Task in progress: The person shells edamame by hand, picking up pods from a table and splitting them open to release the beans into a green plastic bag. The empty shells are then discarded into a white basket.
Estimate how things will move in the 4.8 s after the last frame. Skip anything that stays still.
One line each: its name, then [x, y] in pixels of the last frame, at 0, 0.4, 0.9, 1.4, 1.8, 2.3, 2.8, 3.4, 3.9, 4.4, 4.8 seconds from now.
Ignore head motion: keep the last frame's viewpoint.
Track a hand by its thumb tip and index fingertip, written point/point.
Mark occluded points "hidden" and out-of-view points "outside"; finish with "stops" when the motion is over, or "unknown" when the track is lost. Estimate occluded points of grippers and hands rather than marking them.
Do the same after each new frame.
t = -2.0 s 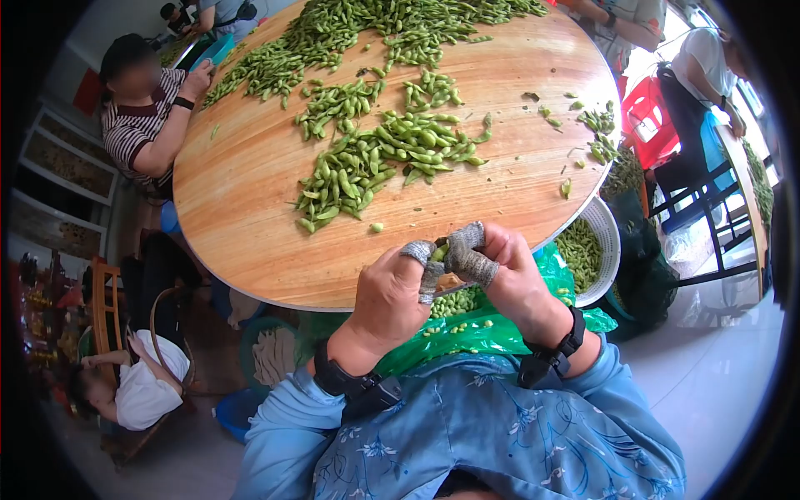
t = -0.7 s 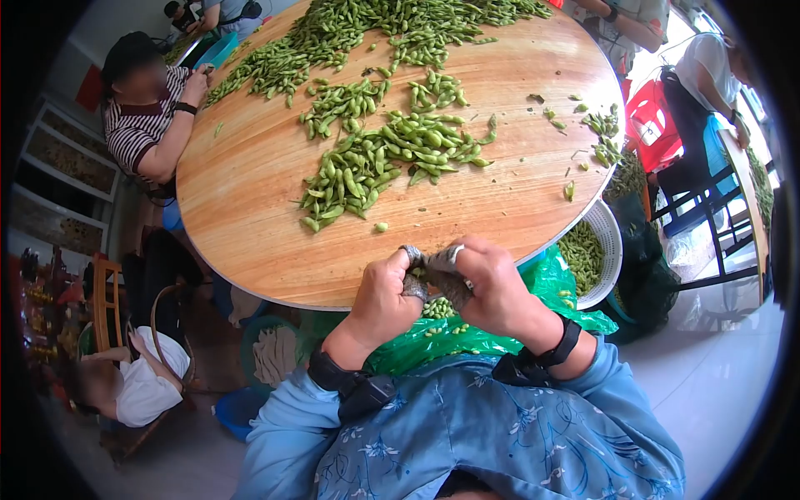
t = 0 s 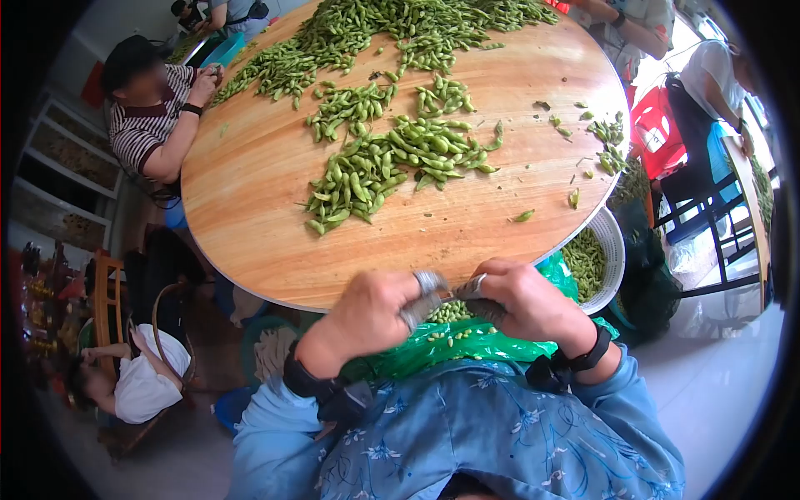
green edamame pod: hidden hidden [445, 239] [449, 245] [458, 262] [451, 252] [460, 257] [459, 261] [452, 259] stops
left hand: [434, 303]/[437, 289] [397, 184]/[399, 182] [424, 245]/[421, 226] [433, 257]/[433, 250] [442, 272]/[441, 261] [439, 272]/[437, 262] [432, 287]/[436, 268] [432, 287]/[440, 269] [437, 271]/[449, 271] [437, 265]/[441, 266] [443, 276]/[436, 266]
right hand: [482, 309]/[474, 298] [484, 269]/[479, 251] [461, 246]/[453, 228] [483, 240]/[471, 228] [483, 251]/[467, 245] [514, 243]/[493, 233] [483, 258]/[470, 258] [472, 259]/[468, 259] [470, 262]/[462, 259] [470, 259]/[457, 256] [461, 260]/[450, 260]

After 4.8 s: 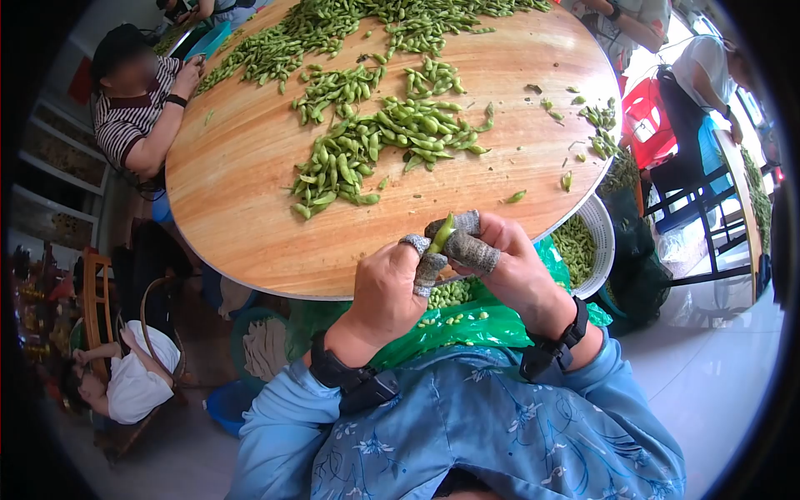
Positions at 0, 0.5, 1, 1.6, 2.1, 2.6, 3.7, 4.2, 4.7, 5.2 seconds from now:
green edamame pod: [441, 235] [428, 239] [432, 235] [411, 255] [517, 214] hidden hidden hidden hidden hidden
small edamame pod piece: hidden hidden hidden hidden [478, 223] hidden [450, 323] [454, 282] [437, 255] [429, 246]
left hand: [435, 258]/[428, 247] [410, 228]/[433, 247] [420, 244]/[428, 248] [397, 230]/[407, 234] [412, 254]/[430, 241] [476, 226]/[469, 216] [437, 329]/[446, 313] [446, 289]/[443, 275] [421, 252]/[422, 253] [418, 253]/[414, 252]
right hand: [455, 240]/[442, 241] [451, 258]/[450, 237] [444, 251]/[444, 242] [439, 269]/[443, 258] [535, 221]/[533, 202] [526, 266]/[527, 263] [479, 312]/[473, 304] [478, 279]/[463, 281] [459, 261]/[442, 248] [447, 249]/[434, 247]

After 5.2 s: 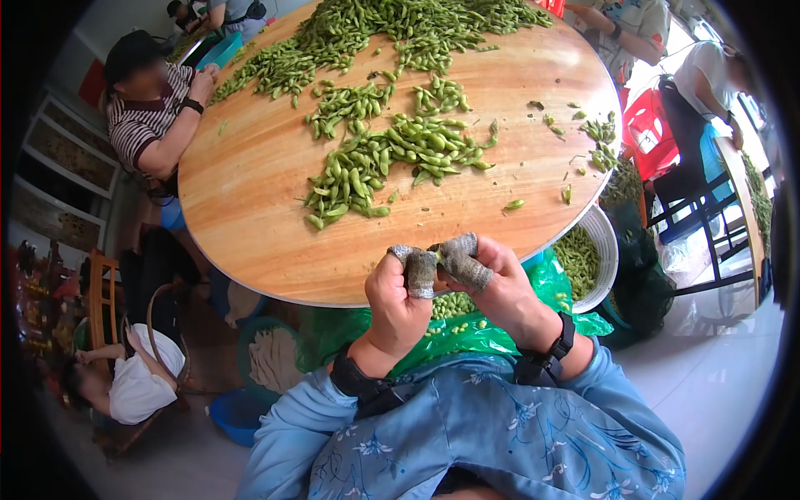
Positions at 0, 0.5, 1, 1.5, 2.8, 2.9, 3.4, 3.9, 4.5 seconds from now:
small edamame pod piece: [436, 254] [435, 261] [439, 261] [438, 260] [442, 274] [485, 271] hidden hidden hidden
left hand: [426, 261]/[423, 260] [426, 271]/[427, 257] [425, 260]/[435, 265] [431, 270]/[438, 269] [436, 279]/[438, 281] [432, 286]/[436, 280] [347, 185]/[351, 173] [338, 189]/[340, 185] [334, 183]/[336, 177]
right hand: [453, 258]/[441, 256] [450, 263]/[442, 262] [454, 265]/[447, 261] [454, 271]/[447, 266] [458, 288]/[450, 275] [508, 269]/[499, 259] [570, 236]/[564, 224] [464, 255]/[455, 243] [461, 251]/[451, 237]

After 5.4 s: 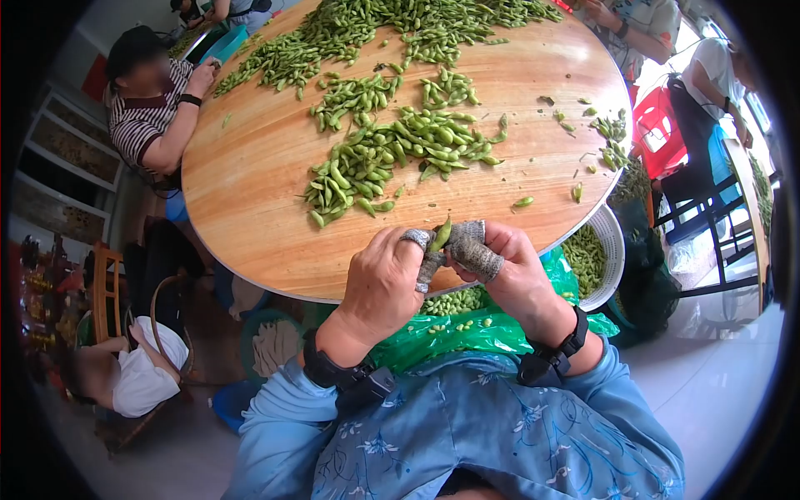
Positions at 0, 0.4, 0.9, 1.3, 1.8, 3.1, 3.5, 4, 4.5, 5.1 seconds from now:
left hand: [425, 259]/[424, 239] [420, 266]/[421, 255] [426, 267]/[424, 265] [445, 269]/[444, 261] [455, 264]/[450, 265] [385, 249]/[386, 233] [376, 210]/[377, 205] [432, 260]/[433, 267] [450, 267]/[444, 263] [427, 270]/[435, 274]
right hand: [457, 249]/[444, 245] [460, 255]/[450, 250] [465, 253]/[457, 249] [460, 258]/[452, 254] [458, 264]/[450, 262] [611, 244]/[613, 232] [521, 243]/[511, 227] [459, 261]/[447, 257] [453, 253]/[449, 253] [456, 267]/[450, 266]

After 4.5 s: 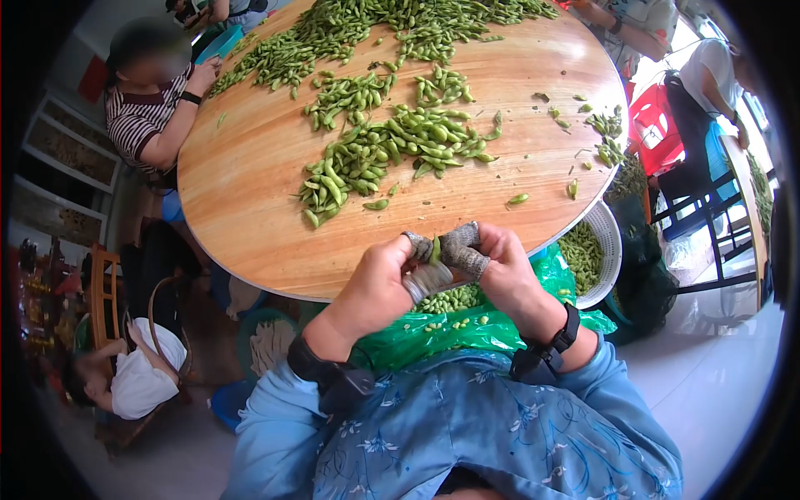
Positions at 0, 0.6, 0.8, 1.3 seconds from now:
green edamame pod: [435, 251] [435, 262] [435, 263] [534, 243]
left hand: [445, 265]/[438, 261] [422, 267]/[429, 272] [427, 272]/[428, 266] [426, 289]/[430, 278]
right hand: [447, 250]/[444, 250] [450, 265]/[444, 263] [447, 269]/[443, 268] [540, 248]/[536, 235]

